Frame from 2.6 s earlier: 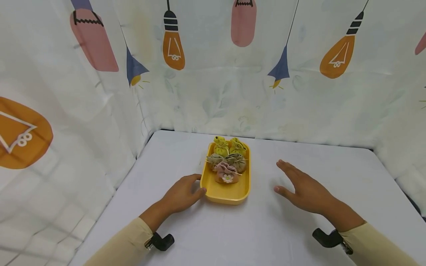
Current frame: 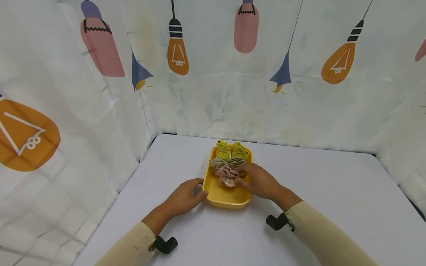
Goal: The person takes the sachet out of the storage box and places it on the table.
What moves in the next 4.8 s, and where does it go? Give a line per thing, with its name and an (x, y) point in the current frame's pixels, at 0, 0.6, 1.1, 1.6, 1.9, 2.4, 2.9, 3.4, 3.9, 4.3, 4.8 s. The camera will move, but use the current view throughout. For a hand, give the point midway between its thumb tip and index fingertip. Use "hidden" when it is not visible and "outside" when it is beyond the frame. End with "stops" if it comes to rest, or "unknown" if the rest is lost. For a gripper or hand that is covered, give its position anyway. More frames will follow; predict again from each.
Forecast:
pink drawstring sachet with white flower: (228, 178) (228, 178) (236, 181) (242, 171) (250, 168) (265, 170) (279, 171) (292, 172) (301, 172) (308, 173) (320, 174)
right hand: (229, 179) (227, 179) (234, 176) (244, 164) (250, 161) (265, 161) (281, 161) (294, 162) (306, 163) (315, 165) (328, 168)

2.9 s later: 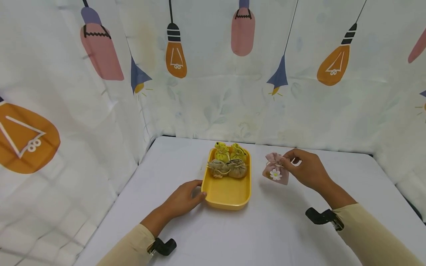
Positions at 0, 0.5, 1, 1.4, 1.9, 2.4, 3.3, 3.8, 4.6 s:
pink drawstring sachet with white flower: (276, 171) (288, 172) (296, 172) (303, 172) (314, 173) (322, 176) (324, 185) stops
right hand: (278, 162) (291, 163) (302, 163) (312, 165) (324, 168) (334, 170) (335, 173) (322, 170) (300, 166)

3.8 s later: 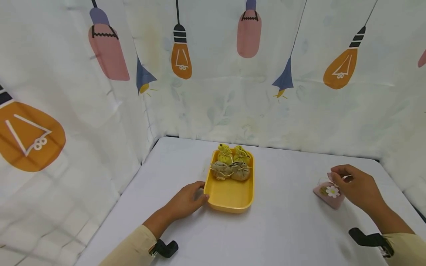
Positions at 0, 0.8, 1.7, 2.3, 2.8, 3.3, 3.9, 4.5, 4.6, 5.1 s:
right hand: (327, 174) (304, 170) (287, 167) (278, 167) (271, 168) (263, 169) (255, 170) (249, 170) (248, 170) (242, 170)

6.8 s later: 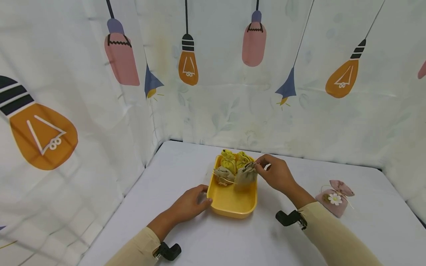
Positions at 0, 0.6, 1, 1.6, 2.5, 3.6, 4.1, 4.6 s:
beige drawstring sachet: (246, 175) (265, 170) (277, 170) (290, 171) (305, 174) (305, 185) stops
right hand: (250, 166) (265, 160) (279, 160) (294, 162) (309, 166) (303, 166) (292, 163) (275, 164)

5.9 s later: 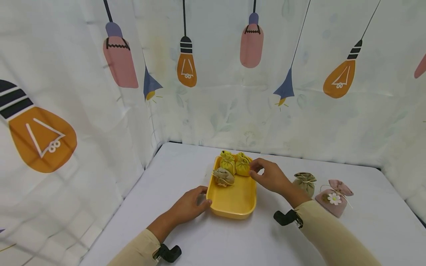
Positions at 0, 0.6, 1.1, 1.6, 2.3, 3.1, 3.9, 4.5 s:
beige drawstring sachet with white flower: (224, 177) (224, 177) (224, 177) (224, 177) (223, 177) (223, 177) (234, 181) (243, 177)
right hand: (244, 171) (236, 173) (231, 174) (226, 176) (220, 178) (219, 178) (230, 174) (241, 169)

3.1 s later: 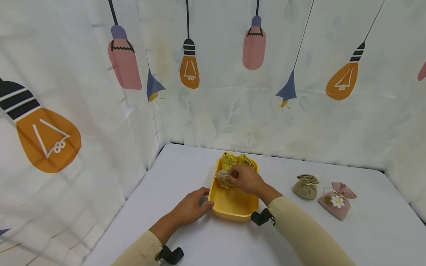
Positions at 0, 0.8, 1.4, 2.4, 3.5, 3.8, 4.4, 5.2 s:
beige drawstring sachet with white flower: (225, 178) (236, 182) (246, 179) (261, 171) (275, 170) (277, 171) (282, 174) (284, 185)
right hand: (222, 180) (233, 175) (243, 170) (259, 159) (276, 159) (279, 160) (283, 163) (277, 164)

